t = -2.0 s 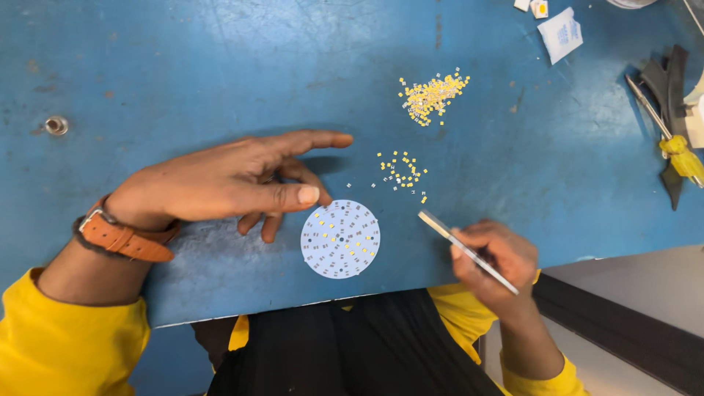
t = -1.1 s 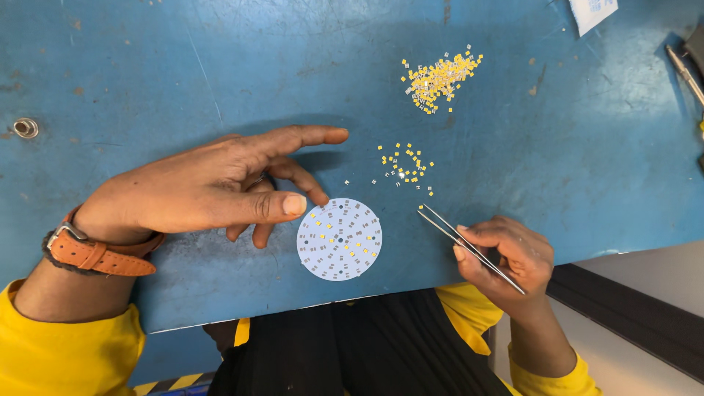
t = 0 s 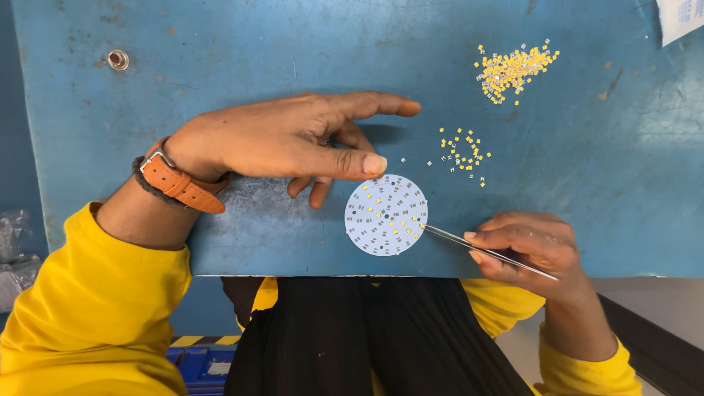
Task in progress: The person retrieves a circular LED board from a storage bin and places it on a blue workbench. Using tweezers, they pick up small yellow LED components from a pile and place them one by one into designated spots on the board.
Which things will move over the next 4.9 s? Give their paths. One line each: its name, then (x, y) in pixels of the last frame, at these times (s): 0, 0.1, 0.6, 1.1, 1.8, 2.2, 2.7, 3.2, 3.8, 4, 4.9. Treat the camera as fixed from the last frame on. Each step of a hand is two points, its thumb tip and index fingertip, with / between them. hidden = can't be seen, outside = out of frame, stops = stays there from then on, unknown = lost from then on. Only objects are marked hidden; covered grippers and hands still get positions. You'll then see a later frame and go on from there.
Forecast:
metal tweezers: (491, 253) (489, 253) (533, 231) (531, 229) (503, 228) (501, 222) (514, 242) (507, 219) (483, 247) (446, 244) (500, 195)
tiny yellow LED chip: (482, 184) (482, 184) (482, 184) (482, 184) (426, 217) (425, 215) hidden hidden hidden hidden hidden
right hand: (472, 256)/(478, 237) (470, 257)/(475, 238) (516, 226)/(528, 212) (515, 224)/(526, 211) (485, 231)/(487, 215) (487, 230)/(482, 211) (499, 236)/(504, 218) (490, 212)/(501, 196) (464, 235)/(472, 225) (428, 237)/(435, 226) (479, 190)/(486, 181)

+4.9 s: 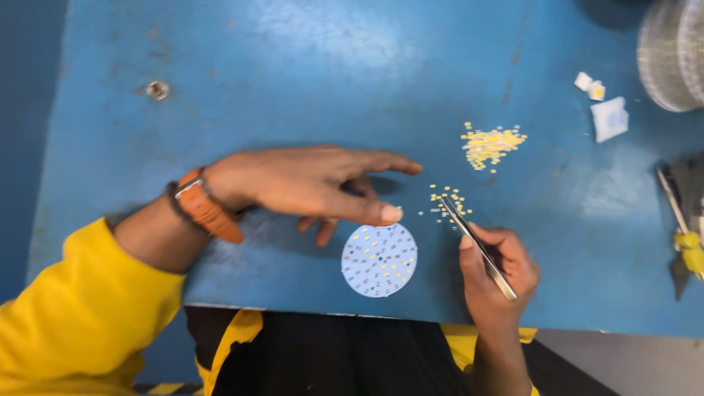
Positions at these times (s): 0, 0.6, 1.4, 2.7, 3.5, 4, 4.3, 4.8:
metal tweezers: (479, 247) (464, 240) (450, 284) (490, 250) (459, 272) (423, 281) (446, 282) (474, 251)
left hand: (394, 222)/(419, 164) (389, 223)/(416, 168) (396, 221)/(416, 164) (399, 236)/(424, 177) (397, 235)/(423, 175) (404, 234)/(421, 172) (403, 236)/(424, 174) (400, 240)/(423, 178)
right hand: (461, 241)/(466, 233) (452, 231)/(458, 221) (436, 275)/(442, 262) (482, 239)/(487, 231) (443, 261)/(446, 250) (407, 279)/(411, 265) (429, 270)/(435, 255) (460, 243)/(468, 232)

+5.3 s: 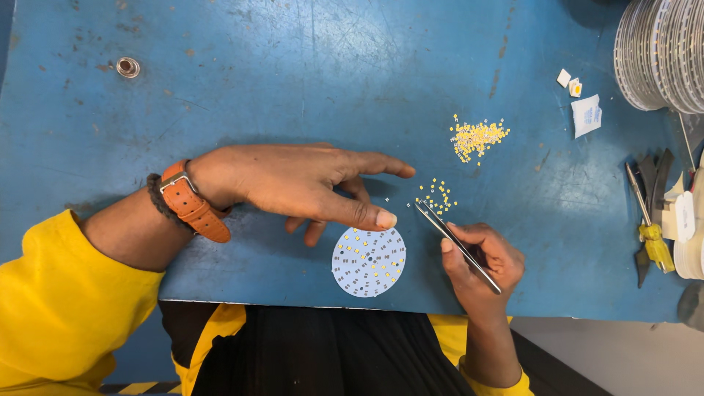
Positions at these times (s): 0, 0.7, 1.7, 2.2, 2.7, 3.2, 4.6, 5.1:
metal tweezers: (459, 247) (503, 239) (410, 333) (417, 336) (461, 266) (455, 265) (412, 334) (492, 308)
left hand: (387, 229)/(411, 169) (394, 231)/(409, 168) (391, 218)/(408, 159) (386, 220)/(411, 162) (384, 224)/(406, 165) (384, 223)/(409, 166) (385, 220)/(404, 160) (383, 185)/(393, 136)
right hand: (446, 239)/(453, 229) (518, 246)/(501, 245) (399, 319)/(412, 315) (411, 317)/(423, 310) (448, 257)/(455, 249) (443, 258)/(453, 247) (403, 320)/(415, 317) (495, 307)/(485, 312)

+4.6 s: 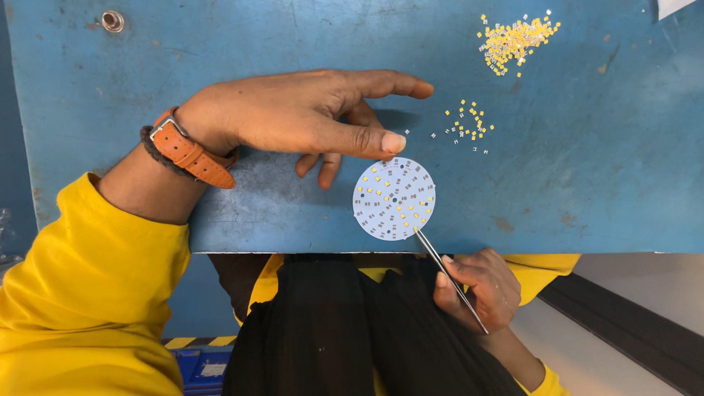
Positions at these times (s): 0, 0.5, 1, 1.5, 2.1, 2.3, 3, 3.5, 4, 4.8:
metal tweezers: (451, 280) (541, 246) (485, 191) (514, 231) (490, 202) (497, 223) (495, 219) (441, 242) (446, 225) (507, 214)
round white LED board: (394, 199) (394, 199) (360, 167) (368, 175) (374, 190) stops
left hand: (396, 152)/(420, 87) (379, 104)/(401, 57) (345, 64)/(365, 31) (377, 81)/(407, 39) (359, 86)/(402, 49) (366, 95)/(403, 56) (373, 109)/(402, 68) (391, 130)/(415, 77) (397, 131)/(423, 76) (386, 135)/(420, 83)
right hand: (440, 267)/(453, 263) (545, 245)/(533, 251) (508, 204)/(495, 220) (501, 223)/(500, 211) (482, 191)/(493, 178) (480, 212)/(488, 202) (477, 213)/(493, 203) (426, 235)/(436, 223) (424, 224)/(433, 207) (492, 205)/(504, 197)

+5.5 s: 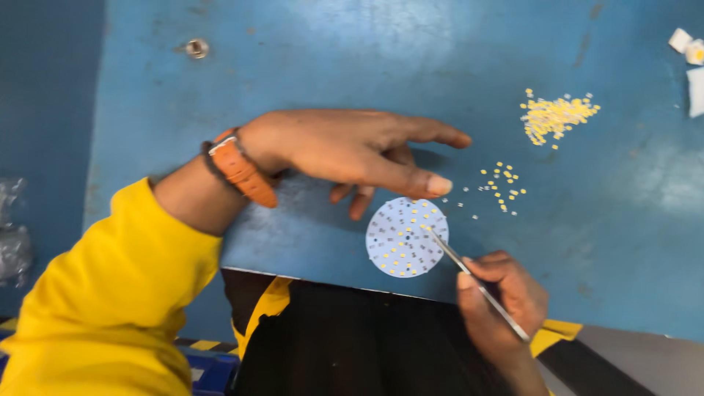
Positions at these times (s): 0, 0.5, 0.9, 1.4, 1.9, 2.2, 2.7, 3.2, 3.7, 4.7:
metal tweezers: (481, 287) (437, 284) (526, 262) (519, 256) (528, 255) (525, 249) (455, 281) (431, 275) (503, 234) (425, 265)
right hand: (465, 272)/(474, 267) (424, 271)/(437, 265) (509, 247)/(517, 243) (509, 244)/(518, 237) (511, 243)/(520, 234) (512, 241)/(521, 231) (446, 266)/(457, 262) (417, 261)/(430, 255) (494, 219)/(505, 215) (411, 251)/(425, 245)

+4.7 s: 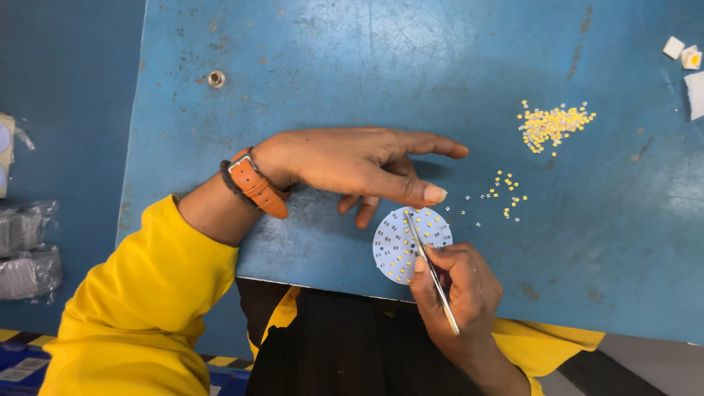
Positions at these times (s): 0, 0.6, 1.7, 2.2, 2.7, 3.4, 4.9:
metal tweezers: (432, 274) (516, 255) (505, 271) (441, 268) (524, 251) (517, 250) (554, 249)
right hand: (418, 260)/(431, 254) (503, 244)/(516, 237) (488, 256)/(492, 247) (422, 261)/(434, 249) (515, 237)/(523, 232) (503, 242)/(513, 231) (535, 234)/(540, 232)

